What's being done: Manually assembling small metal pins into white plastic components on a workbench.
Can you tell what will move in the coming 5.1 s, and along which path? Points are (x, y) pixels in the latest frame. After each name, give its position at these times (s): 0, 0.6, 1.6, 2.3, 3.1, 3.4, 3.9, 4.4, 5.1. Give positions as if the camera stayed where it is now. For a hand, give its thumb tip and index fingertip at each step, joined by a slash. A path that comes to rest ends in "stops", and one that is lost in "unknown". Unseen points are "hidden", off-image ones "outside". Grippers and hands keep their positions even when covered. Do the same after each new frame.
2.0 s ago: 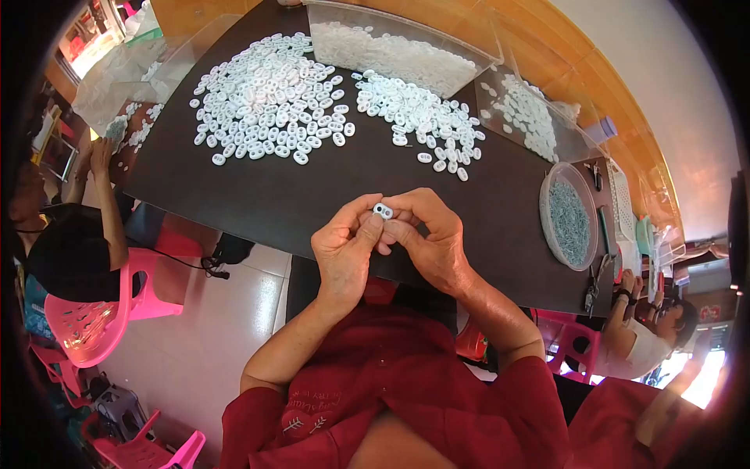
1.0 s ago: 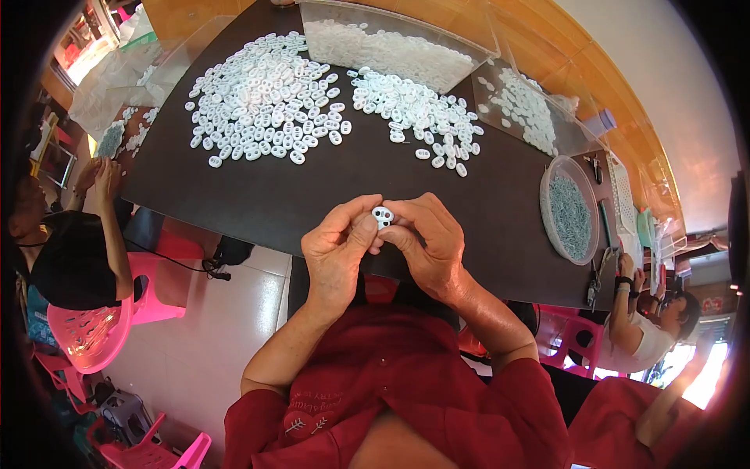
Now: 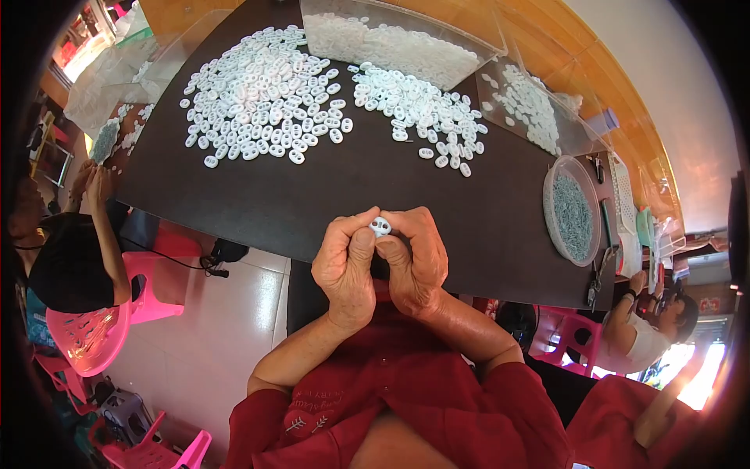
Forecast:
white oval plastic assembly: (380, 226) (405, 240) (460, 246) (430, 246) (419, 221) (505, 103) hidden hidden hidden
left hand: (365, 234)/(372, 216) (392, 247)/(398, 224) (445, 252)/(452, 229) (423, 254)/(420, 228) (408, 228)/(406, 198) (394, 210)/(395, 195) (371, 156)/(378, 146) (402, 148)/(403, 142) (421, 184)/(410, 198)
right hand: (376, 236)/(386, 217) (400, 248)/(410, 231) (454, 253)/(468, 232) (425, 250)/(439, 236) (427, 222)/(427, 214) (505, 111)/(511, 100) (559, 94)/(563, 82) (483, 160)/(484, 151) (422, 197)/(429, 194)

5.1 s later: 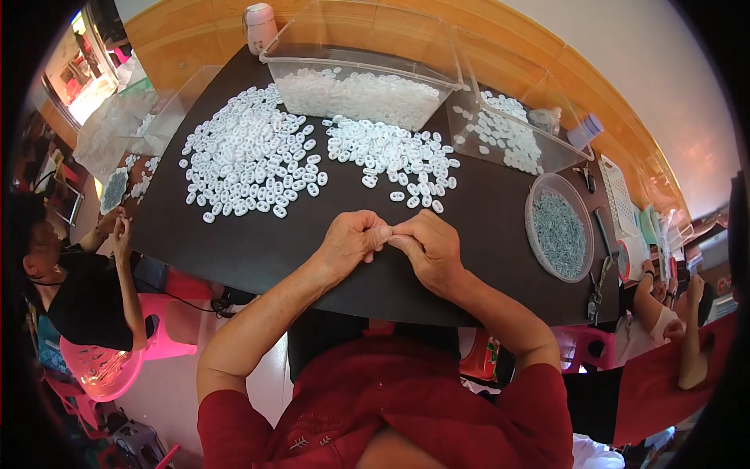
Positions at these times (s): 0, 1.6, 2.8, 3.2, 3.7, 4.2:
white oval plastic piece: hidden (369, 203) hidden (376, 240) (375, 250) (362, 251)
small metal pin: hidden (398, 234) (402, 231) (399, 235) (380, 248) (365, 247)
left hand: (392, 226)/(385, 239) (361, 200)/(367, 190) (379, 222)/(372, 216) (374, 232)/(374, 227) (377, 256)/(375, 242) (357, 254)/(365, 246)
right hand: (394, 238)/(398, 235) (404, 236)/(409, 234) (408, 232)/(410, 231) (405, 237)/(408, 237) (388, 253)/(385, 251) (378, 247)/(374, 245)

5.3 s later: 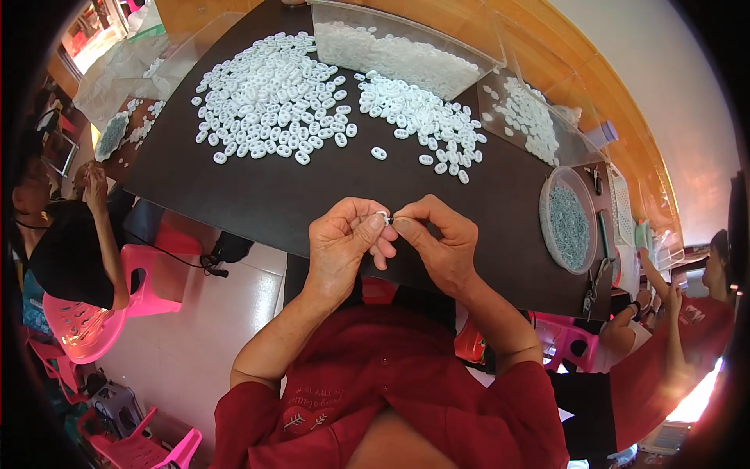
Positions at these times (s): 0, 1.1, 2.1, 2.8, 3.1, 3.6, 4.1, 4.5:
white oval plastic piece: hidden (373, 197) (352, 188) (348, 195) (356, 203) (374, 212) (375, 223) (375, 223)
white oval plastic piece: (379, 152) (379, 152) (379, 152) (375, 221) (383, 220) (392, 219) (396, 213) (391, 209)
small metal pin: (390, 219) (381, 197) (360, 185) (354, 192) (363, 200) (380, 207) (381, 217) (381, 217)
right hand: (402, 221)/(400, 220) (395, 191)/(398, 195) (393, 190)/(391, 176) (377, 225)/(377, 212) (392, 223)/(392, 213) (396, 219)/(394, 210) (402, 214)/(396, 197) (400, 209)/(390, 196)

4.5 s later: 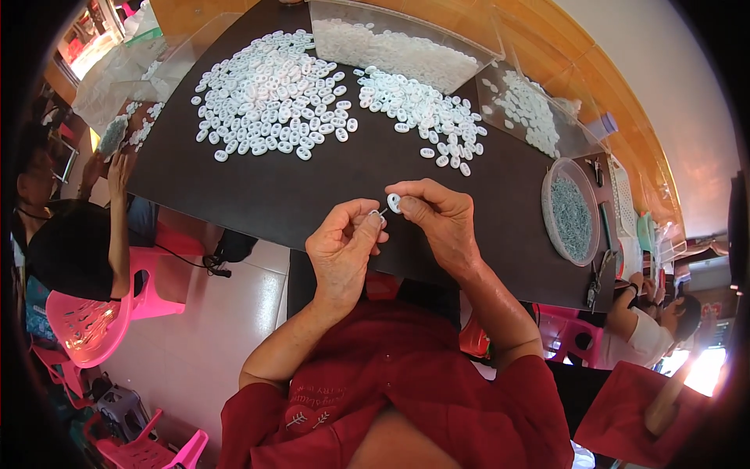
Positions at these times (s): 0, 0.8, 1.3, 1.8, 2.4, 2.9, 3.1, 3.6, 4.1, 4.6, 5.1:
white oval plastic piece: (394, 203) (381, 209) (377, 210) (376, 209) (380, 212) (377, 211) (375, 211) (374, 214) (371, 212) (369, 211) (366, 218)
left hand: (376, 215)/(376, 204) (377, 217)/(373, 201) (374, 216)/(372, 194) (368, 207)/(371, 193) (370, 213)/(374, 198) (369, 214)/(373, 199) (369, 213)/(372, 200) (365, 217)/(368, 206) (360, 212)/(362, 202) (357, 215)/(365, 200) (353, 225)/(361, 208)
right hand: (403, 202)/(392, 190) (392, 209)/(386, 202) (390, 211)/(383, 204) (383, 224)/(379, 198) (386, 229)/(383, 202) (382, 230)/(381, 203) (382, 229)/(379, 204) (381, 229)/(380, 207) (377, 229)/(380, 204) (372, 224)/(376, 203) (371, 223)/(375, 209)

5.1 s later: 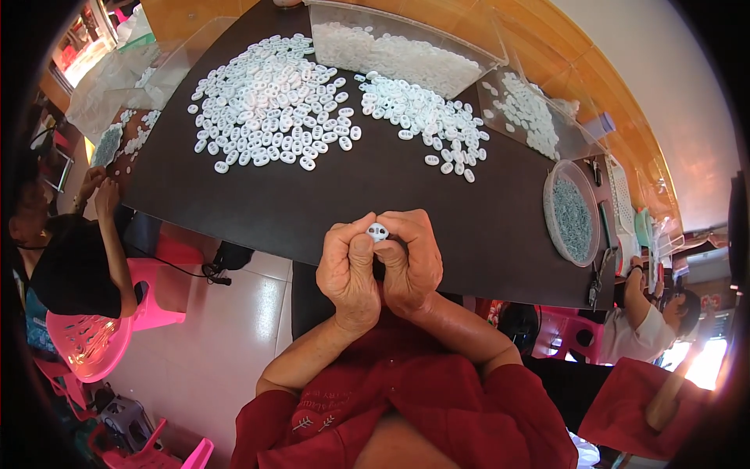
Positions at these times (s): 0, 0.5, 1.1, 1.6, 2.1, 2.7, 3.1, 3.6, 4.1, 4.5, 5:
white oval plastic piece: (377, 234) (375, 235) (365, 138) (358, 62) hidden hidden hidden hidden hidden hidden hidden
white oval plastic piece: (377, 231) (375, 234) (365, 136) (359, 60) hidden hidden hidden hidden hidden hidden hidden
smaller pile of white plastic pieces: (424, 116) (424, 116) (424, 116) (424, 116) (424, 116) (426, 125) (418, 128) (423, 131) (424, 129) (449, 129) (448, 130)
left hand: (363, 236)/(370, 218) (360, 240)/(367, 226) (296, 147)/(293, 140) (361, 60)/(363, 53) (555, 58)/(556, 50) (413, 134)/(413, 111) (389, 90)/(370, 78) (419, 117)/(407, 104) (401, 128)/(386, 97) (424, 167)/(424, 130) (430, 232)/(436, 202)
right hand: (381, 235)/(384, 220) (374, 238)/(380, 224) (418, 252)/(419, 239) (442, 259)/(444, 252) (444, 266)/(451, 257) (444, 267)/(449, 260) (439, 267)/(445, 258) (439, 267)/(446, 259) (438, 265)/(444, 255) (547, 234)/(550, 226) (542, 216)/(560, 189)

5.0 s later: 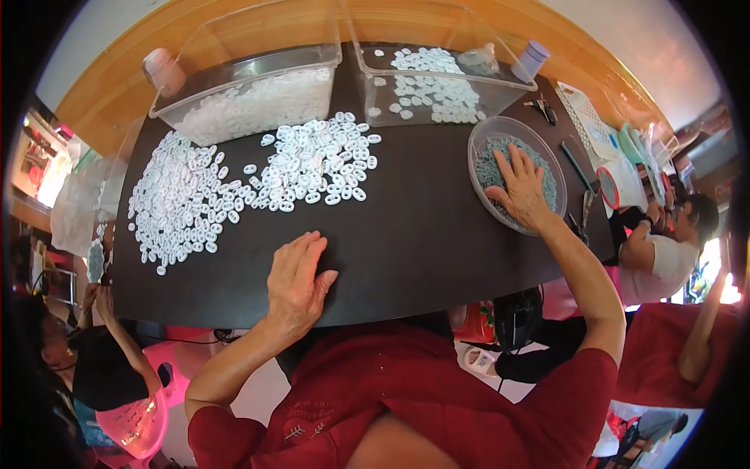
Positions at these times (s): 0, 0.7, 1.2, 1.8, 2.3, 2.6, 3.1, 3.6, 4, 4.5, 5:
handful of metal pins: hidden (503, 165) (520, 167) (410, 172) (347, 190) (350, 194) (356, 206) (369, 202) stops
left hand: (333, 269)/(324, 241) (336, 267)/(328, 244) (337, 272)/(330, 246) (365, 187)/(371, 167) (324, 220)/(332, 195) (330, 258)/(339, 238) (337, 268)/(344, 251) stops
right hand: (489, 191)/(500, 153) (496, 165)/(505, 162) (517, 140)/(515, 154) (398, 142)/(402, 162) (349, 193)/(358, 187) (349, 200)/(353, 184) (360, 194)/(359, 181) (381, 159)/(371, 160) (390, 157)/(377, 155) (409, 152)/(395, 138) (435, 146)/(429, 136)

